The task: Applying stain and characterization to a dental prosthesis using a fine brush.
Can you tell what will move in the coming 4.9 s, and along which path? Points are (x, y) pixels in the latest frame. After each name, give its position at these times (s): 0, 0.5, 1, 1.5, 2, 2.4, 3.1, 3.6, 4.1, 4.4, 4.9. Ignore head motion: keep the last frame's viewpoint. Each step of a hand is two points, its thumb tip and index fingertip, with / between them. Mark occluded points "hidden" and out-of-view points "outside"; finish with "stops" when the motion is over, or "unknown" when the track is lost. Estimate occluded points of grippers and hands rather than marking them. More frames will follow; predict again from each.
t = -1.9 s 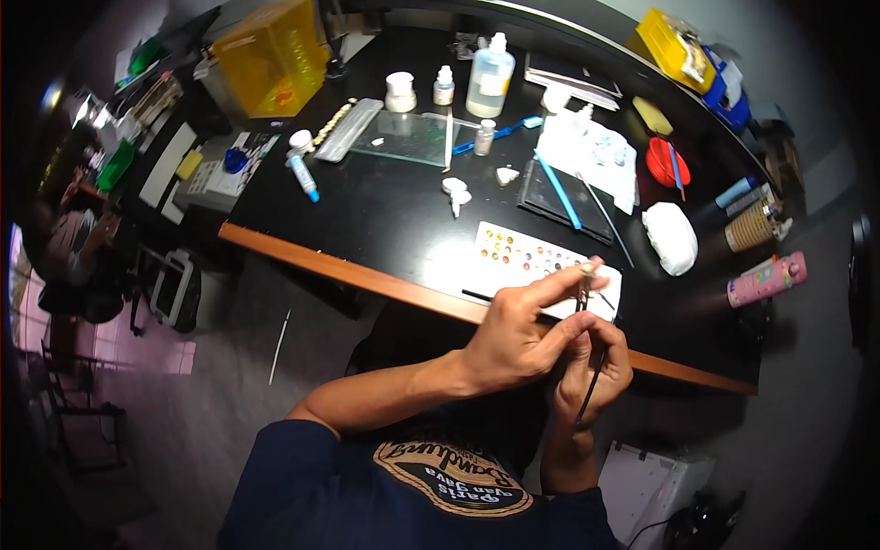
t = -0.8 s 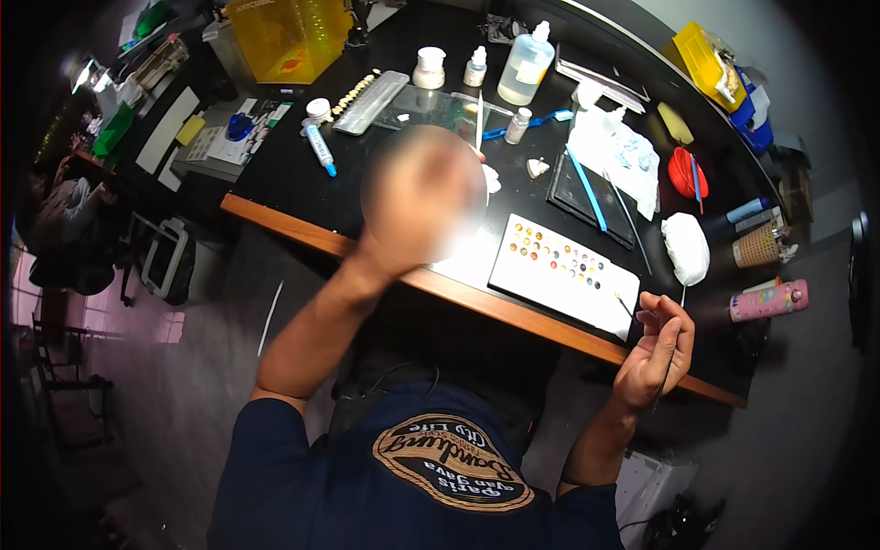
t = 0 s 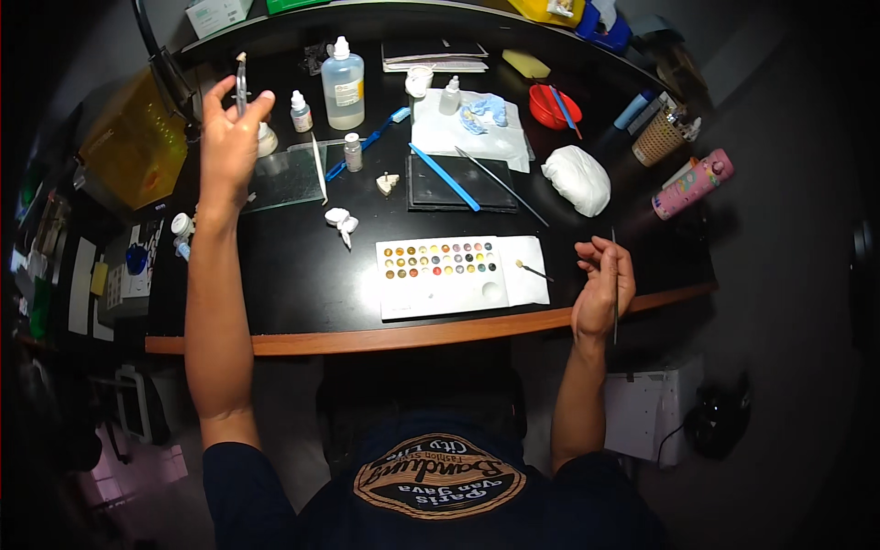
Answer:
fine black-handled brush: (616, 286) (632, 289) (630, 288) (447, 360) (420, 391) (409, 379) (550, 177) (519, 187) (485, 196) stops
curved metal tweezers: (241, 88) (133, 181) (174, 241) (268, 259) (218, 311) (203, 311) (310, 168) (374, 152) (381, 174) stops
small tooth-coloured dental crown: (242, 56) (134, 157) (166, 175) (244, 215) (188, 285) (174, 291) (327, 176) (399, 140) (408, 160) (417, 160) (417, 160)
white and blue paste syringe: (183, 249) (183, 249) (195, 271) (343, 342) (335, 384) (335, 373) (505, 153) (472, 173) (429, 194) stops
small blue syringe cap: (215, 278) (215, 278) (225, 263) (321, 312) (287, 345) (291, 338) hidden hidden hidden hidden hidden
white honeycomb firing stand with peg: (388, 183) (388, 183) (388, 183) (388, 183) (388, 183) (388, 183) (388, 183) (388, 183) (396, 215) stops
left hand: (269, 91)/(241, 81) (168, 199)/(168, 186) (202, 272)/(203, 250) (344, 347)/(339, 294) (280, 346)/(288, 313) (284, 321)/(284, 311) (348, 209)/(332, 185) (394, 192)/(380, 172) (388, 223)/(387, 202) stops
right hand: (612, 245)/(594, 234) (627, 252)/(609, 237) (625, 249)/(606, 234) (365, 336)/(361, 282) (348, 381)/(353, 362) (346, 362)/(355, 347) (498, 129)/(513, 142) (499, 141)/(503, 151) (454, 165)/(470, 167) stops

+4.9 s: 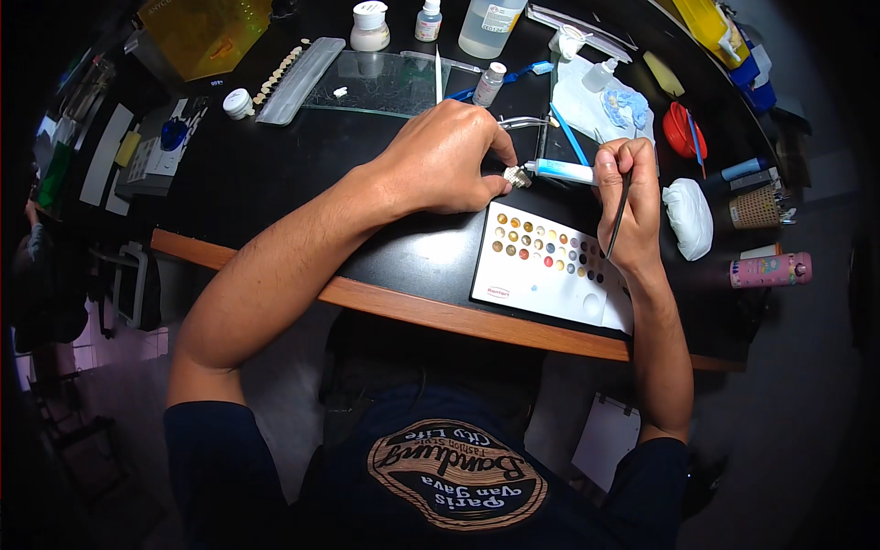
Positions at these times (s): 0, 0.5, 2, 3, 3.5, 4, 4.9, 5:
fine black-handled brush: (623, 201) (622, 199) (631, 202) (641, 219) (659, 230) (657, 226) (678, 228) (685, 228)
curved metal tweezers: (513, 124) (514, 123) (509, 120) (329, 162) (550, 36) (555, 46) (543, 48) (538, 51)
small tooth-coloured dental crown: (553, 122) (552, 122) (547, 115) (362, 149) hidden hidden (553, 16) (547, 23)
white and blue paste syringe: (567, 170) (566, 170) (577, 171) (591, 174) (616, 154) (621, 145) (623, 165) (622, 170)
small blue syringe cap: hidden hidden hidden (342, 213) (567, 98) (571, 91) (583, 128) (582, 135)
left hand: (498, 181)/(501, 155) (497, 180)/(500, 156) (499, 177)/(505, 152) (341, 216)/(340, 195) (567, 93)/(562, 88) (560, 75)/(567, 75) (573, 117)/(573, 103) (564, 124)/(570, 108)
right hand: (601, 149)/(614, 165) (602, 149)/(615, 164) (612, 148)/(624, 167) (627, 162)/(643, 179) (634, 164)/(652, 180) (633, 161)/(652, 179) (644, 163)/(670, 194) (647, 163)/(671, 192)

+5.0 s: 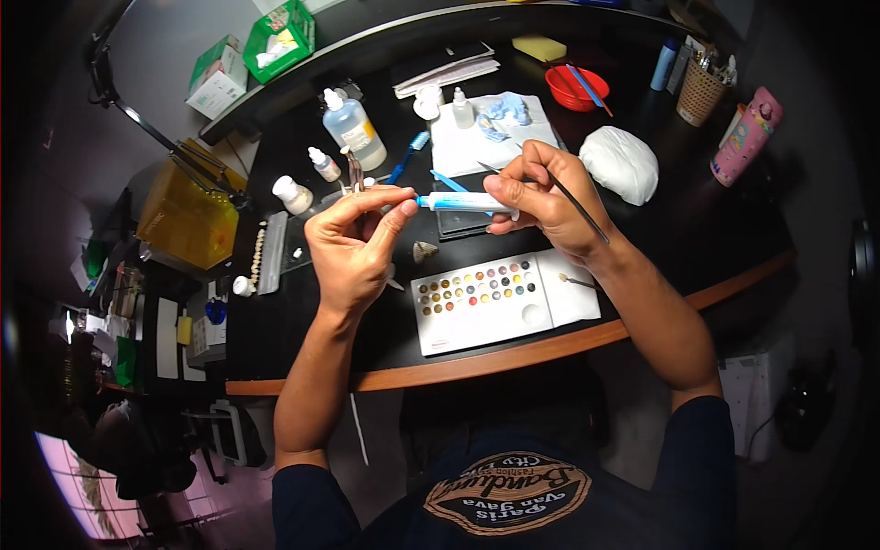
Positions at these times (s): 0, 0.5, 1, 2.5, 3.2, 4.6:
fine black-handled brush: (571, 197) (604, 204) (661, 286) (572, 196) (569, 205) (526, 249)
curved metal tweezers: (355, 173) (362, 173) (396, 169) (500, 153) (493, 164) (451, 213)
small tooth-coloured dental crown: (345, 150) (358, 144) (400, 140) (488, 96) (479, 112) (419, 205)
white and blue paste syringe: (467, 202) (510, 196) (617, 249) (630, 239) stops
small blue syringe cap: (422, 202) (465, 195) (589, 241) hidden hidden (575, 237)
white honeycomb firing stand with peg: (425, 250) (425, 250) hidden (429, 249) (429, 244) (427, 222)
left hand: (410, 203)/(406, 188) (419, 213)/(410, 190) (447, 232)/(436, 198) (420, 268)/(419, 236) (424, 256)/(418, 235) (431, 235)/(415, 215)
right hand: (490, 177)/(536, 177) (533, 185)/(571, 184) (630, 239)/(643, 244) (513, 157)/(503, 159) (505, 165)/(490, 177) (462, 214)/(478, 217)

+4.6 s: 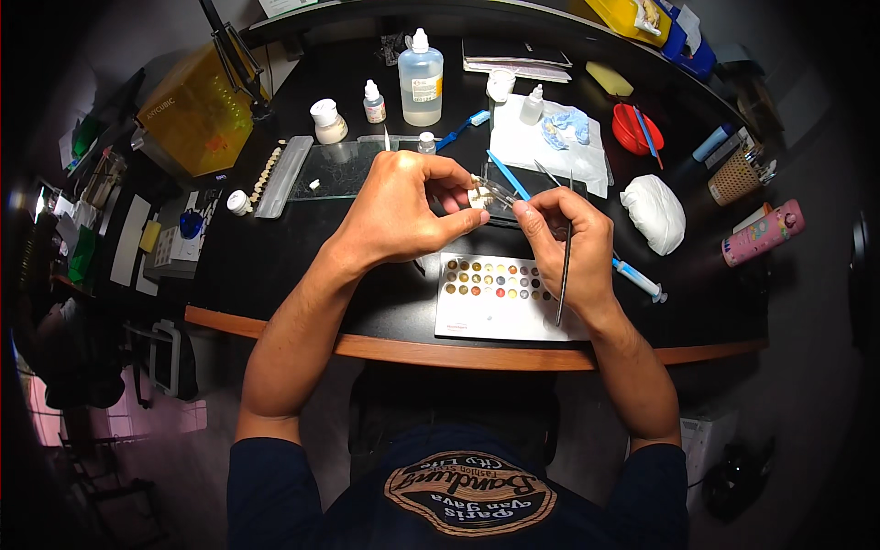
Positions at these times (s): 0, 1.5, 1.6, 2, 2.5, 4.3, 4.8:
right hand: (519, 203)/(529, 212) (521, 203)/(533, 211) (522, 203)/(534, 210) (525, 203)/(539, 215) stops

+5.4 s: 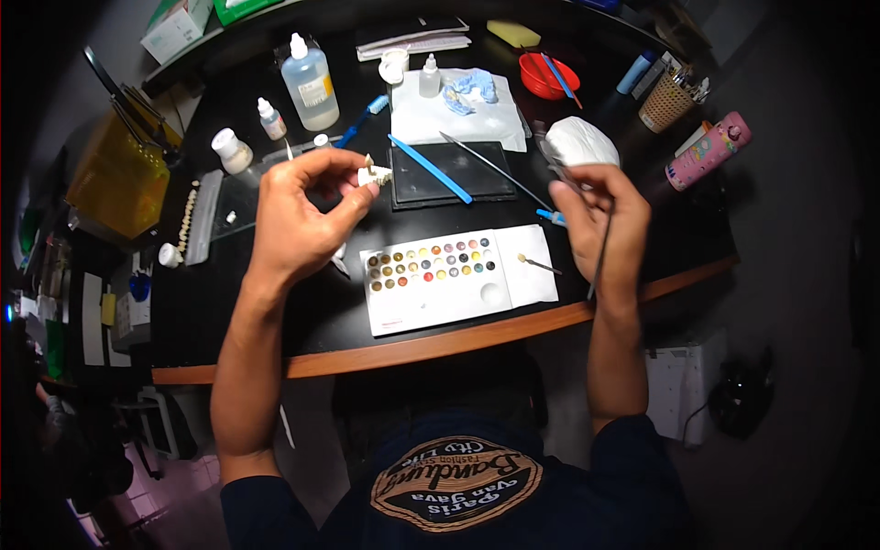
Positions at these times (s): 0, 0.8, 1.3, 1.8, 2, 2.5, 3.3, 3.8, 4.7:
fine black-handled brush: (604, 241) (629, 302) (569, 311) (571, 311) (573, 310) (572, 308) (481, 250) (475, 254) (479, 259)
curved metal tweezers: (560, 168) (589, 258) stops
small tooth-coloured dental crown: (369, 159) (382, 163) (388, 166) (390, 169) (391, 169) (392, 169) (392, 171) (394, 178) (396, 181)
white honeycomb firing stand with peg: (374, 175) (385, 179) (390, 182) (391, 186) (391, 186) (391, 185) (405, 201) (407, 208) (407, 211)
left hand: (372, 182)/(366, 167) (378, 186)/(389, 165) (381, 191)/(393, 169) (383, 193)/(394, 168) (384, 192)/(394, 168) (382, 191)/(395, 165) (380, 205)/(409, 187) (383, 213)/(412, 195) (382, 210)/(410, 199)
right hand: (558, 184)/(567, 172) (609, 254)/(606, 237) (537, 298)/(527, 294) (545, 301)/(529, 301) (546, 299)/(529, 299) (545, 296)/(528, 296) (436, 222)/(441, 204) (432, 224)/(442, 216) (438, 223)/(445, 222)

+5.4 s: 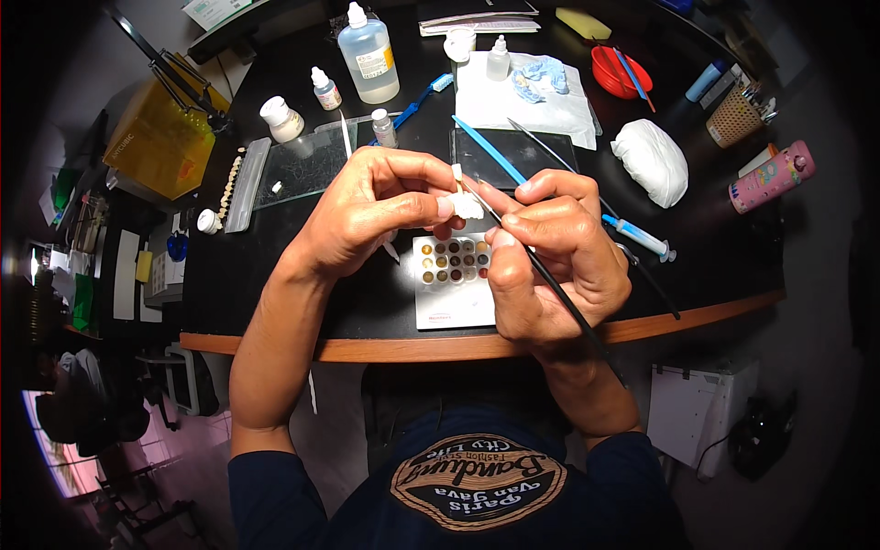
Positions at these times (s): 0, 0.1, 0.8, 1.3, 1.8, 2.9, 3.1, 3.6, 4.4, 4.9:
fine black-handled brush: (547, 276) (546, 274) (633, 295) (622, 333) (625, 332) (545, 281) (548, 282) (549, 284) (554, 284) (557, 286)
small tooth-coloured dental crown: (457, 172) (456, 171) (436, 157) (447, 162) (450, 161) (459, 185) stops
white honeycomb firing stand with peg: (466, 205) (465, 204) (448, 192) (459, 196) (460, 195) (470, 220) stops
left hand: (441, 201)/(465, 194) (441, 201)/(465, 195) (427, 192)/(454, 177) (437, 193)/(465, 177) (437, 194)/(462, 178) (449, 219)/(473, 200) (450, 221)/(475, 202) (454, 211)/(473, 204) (452, 217)/(473, 208) (448, 215)/(471, 207)
right hand: (497, 228)/(508, 228) (497, 227)/(508, 228) (619, 275)/(619, 264) (593, 313)/(587, 312) (596, 310)/(593, 307) (495, 239)/(520, 240) (494, 239)/(521, 243) (496, 240)/(522, 245) (504, 245)/(527, 244) (508, 242)/(524, 237)

